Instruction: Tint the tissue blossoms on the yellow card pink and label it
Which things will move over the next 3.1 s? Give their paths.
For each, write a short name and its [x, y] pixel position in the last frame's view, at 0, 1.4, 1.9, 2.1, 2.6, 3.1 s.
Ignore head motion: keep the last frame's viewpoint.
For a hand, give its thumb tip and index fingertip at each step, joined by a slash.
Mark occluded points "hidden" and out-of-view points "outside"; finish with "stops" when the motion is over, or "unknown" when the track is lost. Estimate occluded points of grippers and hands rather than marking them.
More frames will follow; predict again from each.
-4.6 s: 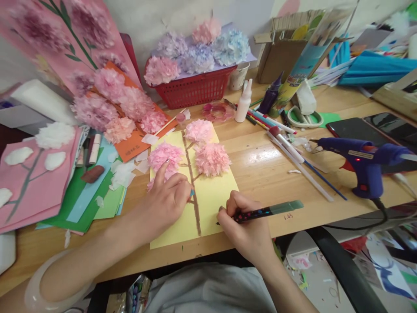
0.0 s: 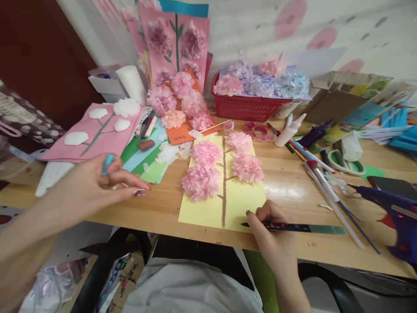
black dotted marker pen with green end: [292, 228] [273, 310] outside outside outside outside
small blue marker cap: hidden [178, 208] [166, 217] [176, 219] [155, 212] [186, 216]
right hand: [248, 210]/[263, 228] [251, 223]/[234, 238] [214, 249]/[226, 261] [208, 254]/[222, 288] [289, 241]/[335, 288] [270, 246]/[318, 290]

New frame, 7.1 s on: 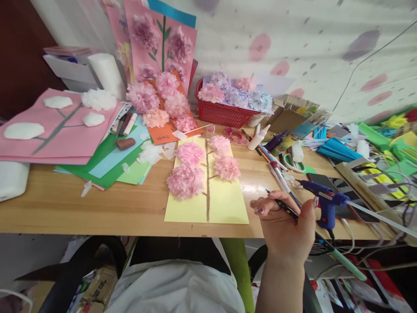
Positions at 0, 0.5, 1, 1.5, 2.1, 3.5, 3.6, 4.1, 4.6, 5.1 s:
black dotted marker pen with green end: [313, 233] [313, 230] [295, 218] [263, 209] [264, 203] [261, 203] [263, 203] [265, 206] [265, 207] [258, 211]
small blue marker cap: hidden hidden [136, 156] [223, 169] hidden [222, 217] hidden hidden hidden hidden
right hand: [316, 199]/[272, 197] [315, 196]/[277, 202] [285, 188]/[264, 183] [225, 188]/[239, 200] [232, 199]/[246, 209] [231, 201]/[243, 208] [233, 201]/[245, 208] [234, 199]/[246, 209] [234, 198]/[246, 209] [230, 195]/[232, 201]

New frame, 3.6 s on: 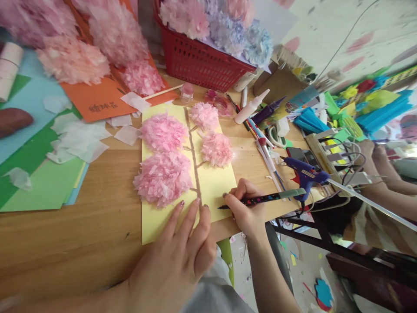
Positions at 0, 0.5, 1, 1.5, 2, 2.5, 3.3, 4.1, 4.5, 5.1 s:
black dotted marker pen with green end: [263, 199] [265, 204] [267, 207] [261, 215] [266, 214] [265, 214] [265, 214] [268, 204] stops
left hand: [205, 245]/[209, 239] [200, 258]/[207, 247] [195, 256]/[207, 248] [204, 256]/[207, 245] [204, 252]/[209, 244] [203, 251]/[209, 244] [203, 254]/[208, 247] [202, 257]/[208, 249] stops
right hand: [224, 197]/[241, 207] [225, 194]/[242, 208] [226, 193]/[243, 209] [222, 193]/[225, 200] [228, 190]/[243, 212] [226, 192]/[242, 213] [226, 194]/[244, 215] [229, 185]/[244, 204] stops

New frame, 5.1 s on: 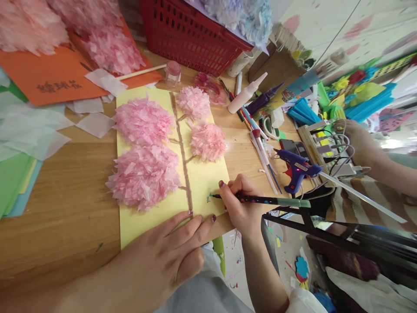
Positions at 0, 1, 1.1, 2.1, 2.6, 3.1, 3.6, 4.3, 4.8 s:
black dotted marker pen with green end: [261, 200] [260, 200] [261, 196] [265, 193] [261, 192] stops
left hand: [191, 259]/[199, 247] [191, 262]/[200, 246] [191, 261]/[199, 246] [184, 256]/[204, 236] [185, 254]/[205, 236] [187, 253]/[205, 237] [192, 250]/[204, 238] stops

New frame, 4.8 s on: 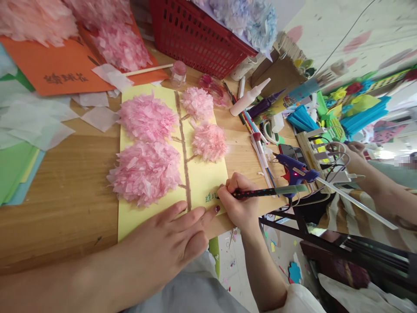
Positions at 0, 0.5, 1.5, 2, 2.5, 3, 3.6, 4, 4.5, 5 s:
left hand: [188, 246]/[202, 236] [187, 244]/[201, 237] [177, 245]/[201, 238] [179, 245]/[201, 237] [181, 246]/[200, 239] [180, 246]/[203, 238] [206, 234]/[214, 232] [198, 232]/[209, 239] [199, 232]/[210, 235] [200, 231]/[211, 234]
right hand: [220, 189]/[236, 199] [222, 186]/[237, 197] [230, 178]/[244, 194] [219, 181]/[235, 197] [222, 182]/[237, 196] stops

